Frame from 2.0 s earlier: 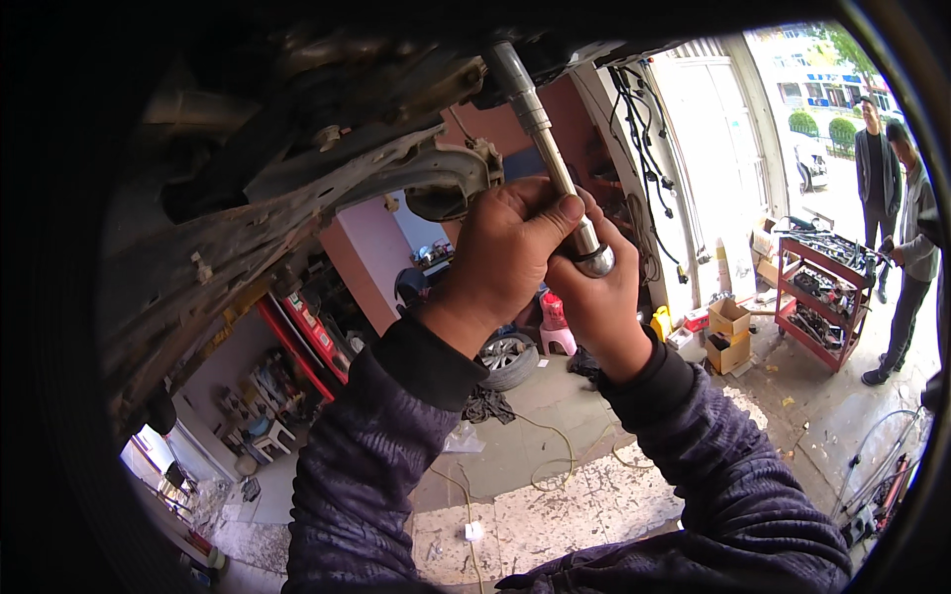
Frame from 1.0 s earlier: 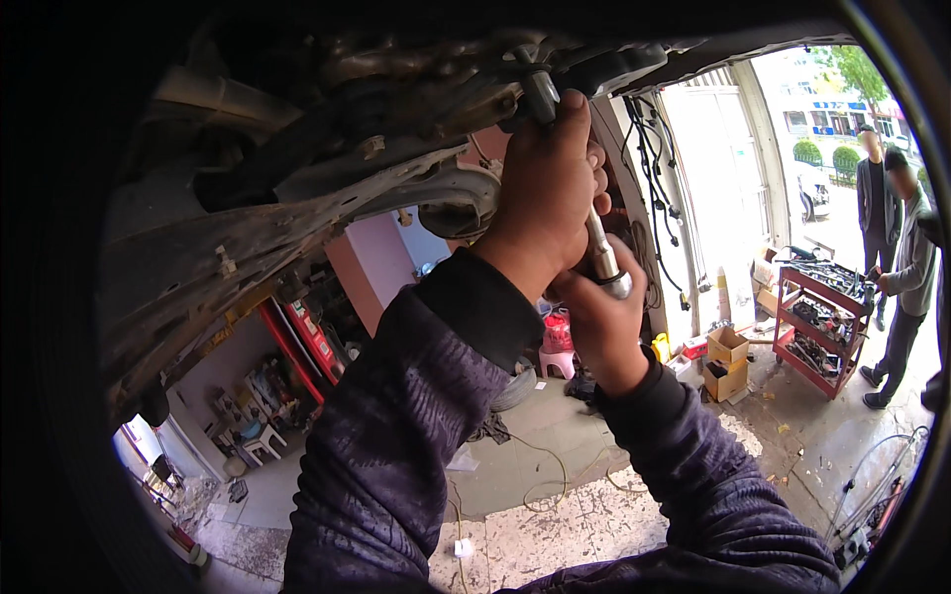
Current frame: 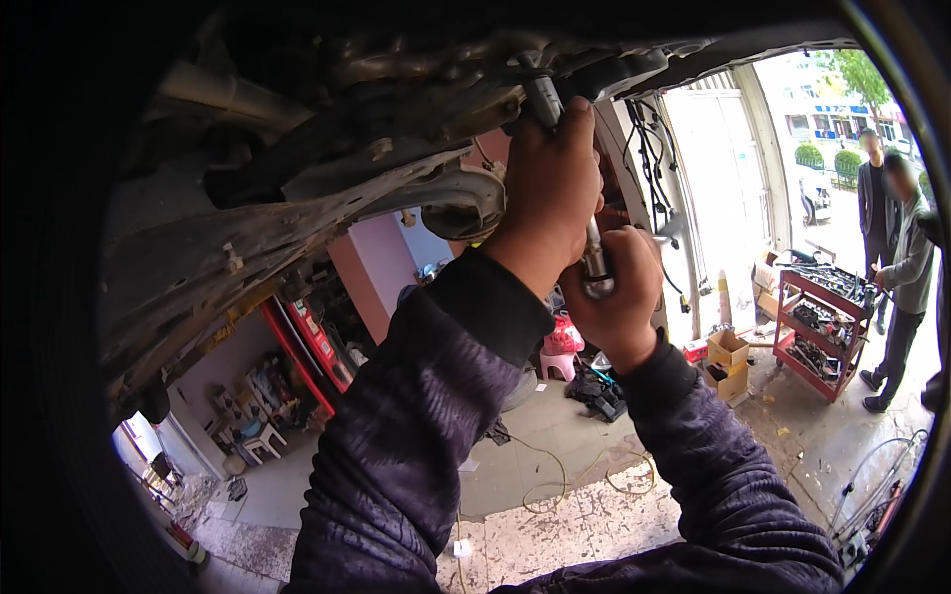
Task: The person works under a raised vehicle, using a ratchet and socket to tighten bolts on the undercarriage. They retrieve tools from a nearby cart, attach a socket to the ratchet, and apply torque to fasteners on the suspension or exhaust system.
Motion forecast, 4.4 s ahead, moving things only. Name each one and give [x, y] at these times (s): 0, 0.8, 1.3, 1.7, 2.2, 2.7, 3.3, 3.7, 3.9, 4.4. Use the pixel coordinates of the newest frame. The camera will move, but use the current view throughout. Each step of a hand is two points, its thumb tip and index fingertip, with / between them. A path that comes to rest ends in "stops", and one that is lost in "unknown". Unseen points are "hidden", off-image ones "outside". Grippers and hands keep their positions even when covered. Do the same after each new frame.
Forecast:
ratchet wrench with extension and socket: [593, 255] [585, 258] [581, 251] [605, 247] [604, 238] [596, 268] [603, 261] [597, 274] stops
left hand: [587, 100]/[580, 130] [567, 107]/[570, 126] [584, 127]/[589, 142] [587, 153]/[588, 155] [565, 295]/[550, 287] [558, 297]/[530, 294] [564, 288]/[539, 285] [565, 291]/[538, 289] [566, 289]/[539, 285] [574, 289]/[544, 288]
right hand: [582, 254]/[601, 245] [561, 266]/[574, 249] [581, 253]/[589, 242] [590, 263]/[574, 254] [590, 238]/[607, 246] [576, 224]/[585, 225] [540, 164]/[547, 177] [530, 184]/[547, 183] [540, 173]/[554, 179] [541, 167]/[545, 165]

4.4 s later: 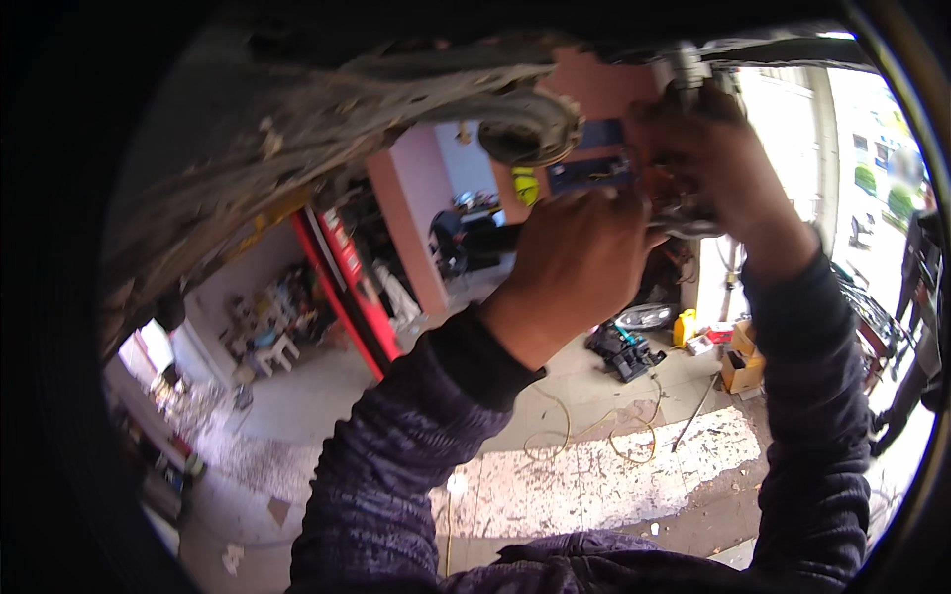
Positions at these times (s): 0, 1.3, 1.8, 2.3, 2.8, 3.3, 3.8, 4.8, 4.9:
ratchet wrench with extension and socket: [684, 220] [702, 198] [711, 203] [703, 210] [700, 195] [698, 195] [689, 224] [696, 205] [693, 212]

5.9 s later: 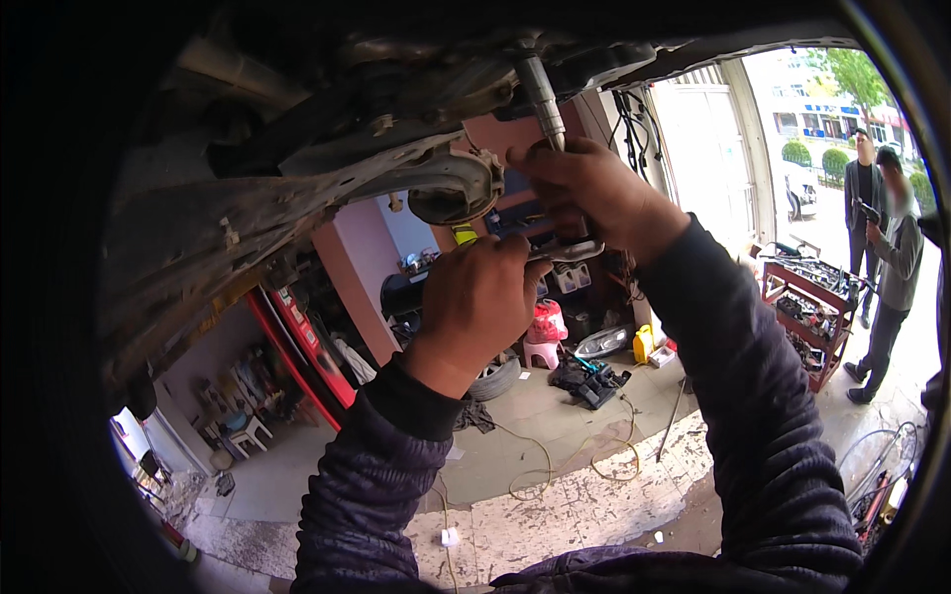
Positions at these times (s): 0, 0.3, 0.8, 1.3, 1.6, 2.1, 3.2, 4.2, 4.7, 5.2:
ratchet wrench with extension and socket: [585, 238] [587, 222] [589, 226] [585, 227] [568, 229] [577, 226] [581, 212] [568, 230] [574, 229] [563, 232]
left hand: [544, 266]/[518, 265] [555, 268]/[532, 263] [537, 204]/[524, 167] [565, 78]/[562, 116] [567, 83]/[558, 122] [566, 85]/[559, 119] [555, 166]/[577, 172] [576, 186]/[569, 197] [580, 182]/[573, 192] [575, 186]/[582, 193]
right hand: [519, 159]/[529, 177] [606, 191]/[594, 168] [552, 264]/[555, 248] [553, 242]/[576, 227] [550, 231]/[565, 220] [548, 240]/[568, 228] [559, 252]/[561, 239] [547, 238]/[567, 228] [542, 239]/[563, 234] [550, 240]/[566, 223]

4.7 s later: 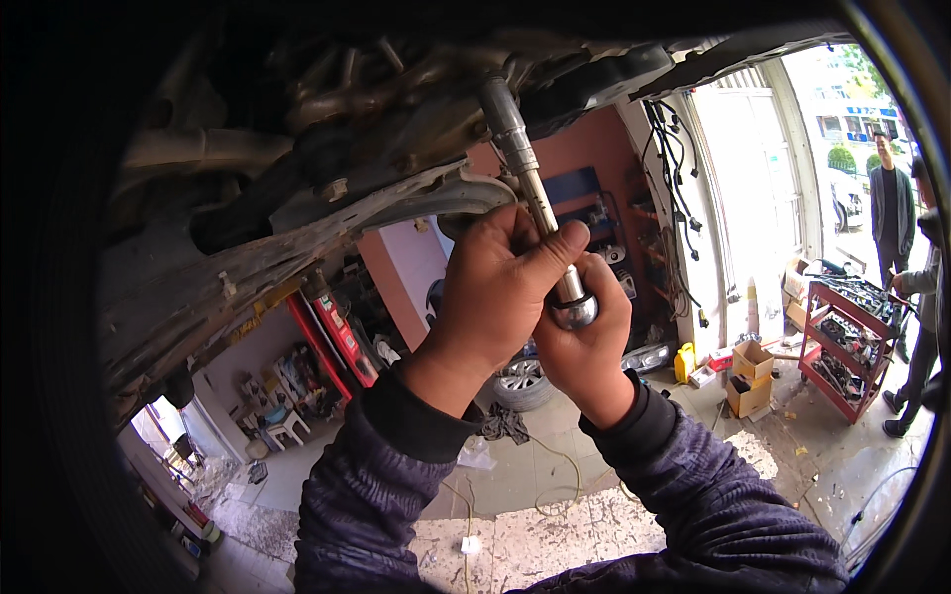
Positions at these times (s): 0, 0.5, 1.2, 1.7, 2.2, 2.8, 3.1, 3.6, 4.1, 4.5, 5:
ratchet wrench with extension and socket: [566, 281] [556, 283] [578, 269] [570, 273] [579, 272] [569, 267] [572, 268] [578, 263] [569, 264] [569, 264] [576, 268]
left hand: [570, 230]/[564, 240] [565, 234]/[578, 238] [555, 221]/[584, 228] [553, 228]/[580, 229] [564, 219]/[584, 229] [564, 225]/[578, 235] [562, 219]/[581, 226] [563, 227]/[575, 240] [563, 226]/[575, 242] [570, 223]/[580, 237] [568, 209]/[574, 238]
right hand: [535, 289]/[558, 284] [547, 288]/[561, 272] [550, 282]/[567, 271] [559, 276]/[571, 262] [551, 283]/[568, 271] [538, 304]/[546, 290] [539, 287]/[557, 279] [545, 302]/[555, 277] [535, 304]/[540, 283] [544, 309]/[538, 274] [535, 301]/[543, 280]

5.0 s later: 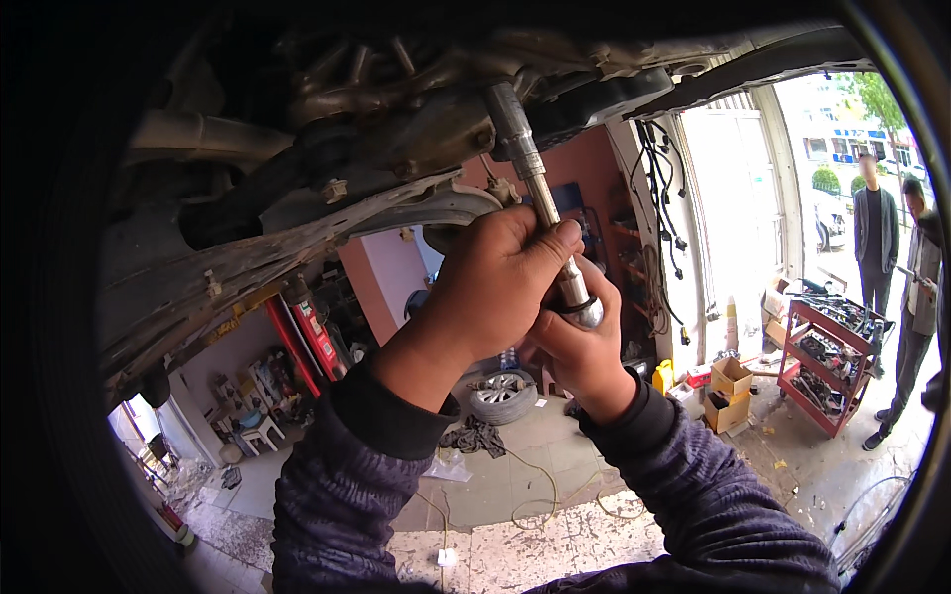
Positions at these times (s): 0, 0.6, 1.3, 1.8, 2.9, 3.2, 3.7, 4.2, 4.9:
ratchet wrench with extension and socket: [571, 284] [571, 280] [566, 276] [546, 281] [570, 302] [518, 364] [434, 386] [433, 370] [404, 380]
left hand: [566, 224]/[569, 254] [556, 215]/[575, 230] [505, 329]/[521, 262] [551, 298]/[555, 279] [548, 291]/[555, 254] [498, 347]/[511, 305] [406, 358]/[437, 317] [416, 341]/[423, 308] [403, 350]/[406, 314]
right hand: [529, 315]/[537, 294] [682, 320]/[675, 293] [738, 301]/[760, 273] [690, 286]/[688, 264] [707, 285]/[715, 268] [658, 358]/[680, 320] [591, 389]/[621, 346] [558, 327]/[567, 291] [449, 346]/[462, 337]

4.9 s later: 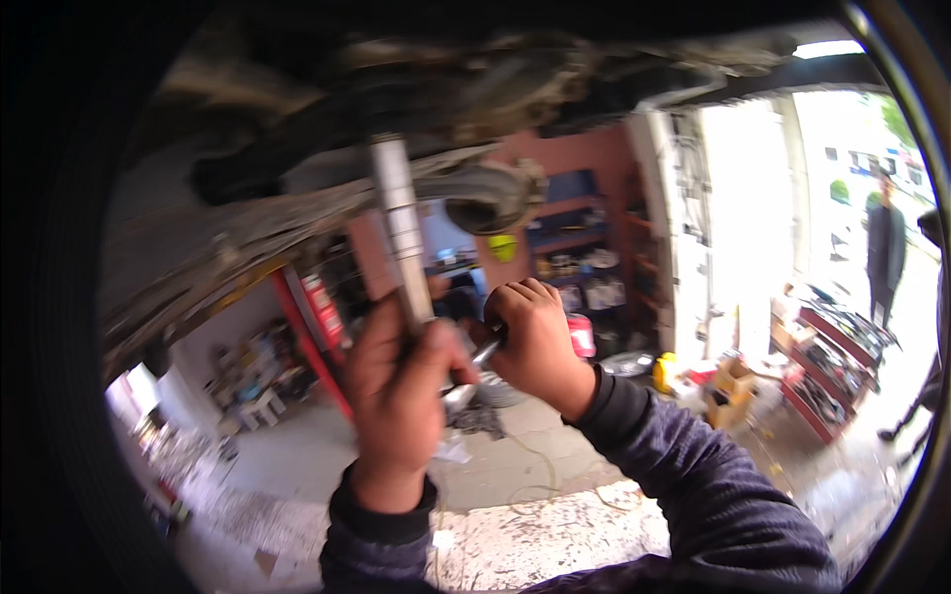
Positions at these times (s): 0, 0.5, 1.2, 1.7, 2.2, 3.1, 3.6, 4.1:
ratchet wrench with extension and socket: [431, 359] [418, 353] [455, 360] [468, 350] [478, 348] [463, 343] [453, 341] [457, 350]
left hand: [440, 327]/[442, 288] [420, 310]/[415, 262] [432, 302]/[456, 293] [460, 293]/[468, 297] [473, 281]/[478, 299] [449, 274]/[470, 293] [450, 272]/[458, 290] [461, 268]/[465, 280]
right hand: [476, 325]/[490, 316] [406, 382]/[420, 349] [425, 369]/[440, 346] [431, 369]/[450, 347] [429, 398]/[431, 368] [440, 373]/[448, 363] [474, 344]/[482, 342] [470, 359]/[474, 333]

